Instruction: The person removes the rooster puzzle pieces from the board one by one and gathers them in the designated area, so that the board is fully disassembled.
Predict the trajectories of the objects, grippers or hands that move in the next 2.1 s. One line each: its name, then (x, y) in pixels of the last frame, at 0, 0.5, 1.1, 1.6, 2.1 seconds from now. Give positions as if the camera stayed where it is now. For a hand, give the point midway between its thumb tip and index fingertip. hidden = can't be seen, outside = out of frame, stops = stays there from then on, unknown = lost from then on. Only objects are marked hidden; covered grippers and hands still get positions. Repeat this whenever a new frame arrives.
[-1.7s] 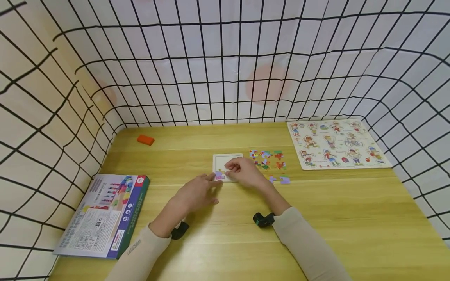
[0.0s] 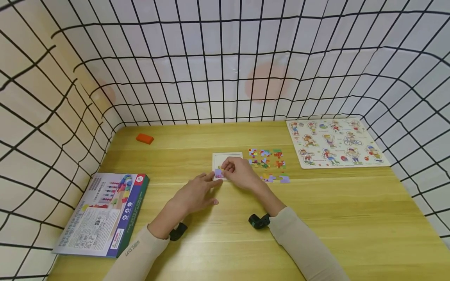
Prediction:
purple jigsaw puzzle piece: (219, 173) (227, 169) (249, 170) (254, 175) (254, 176)
right hand: (226, 171) (234, 167) (255, 169) (260, 172) (259, 174)

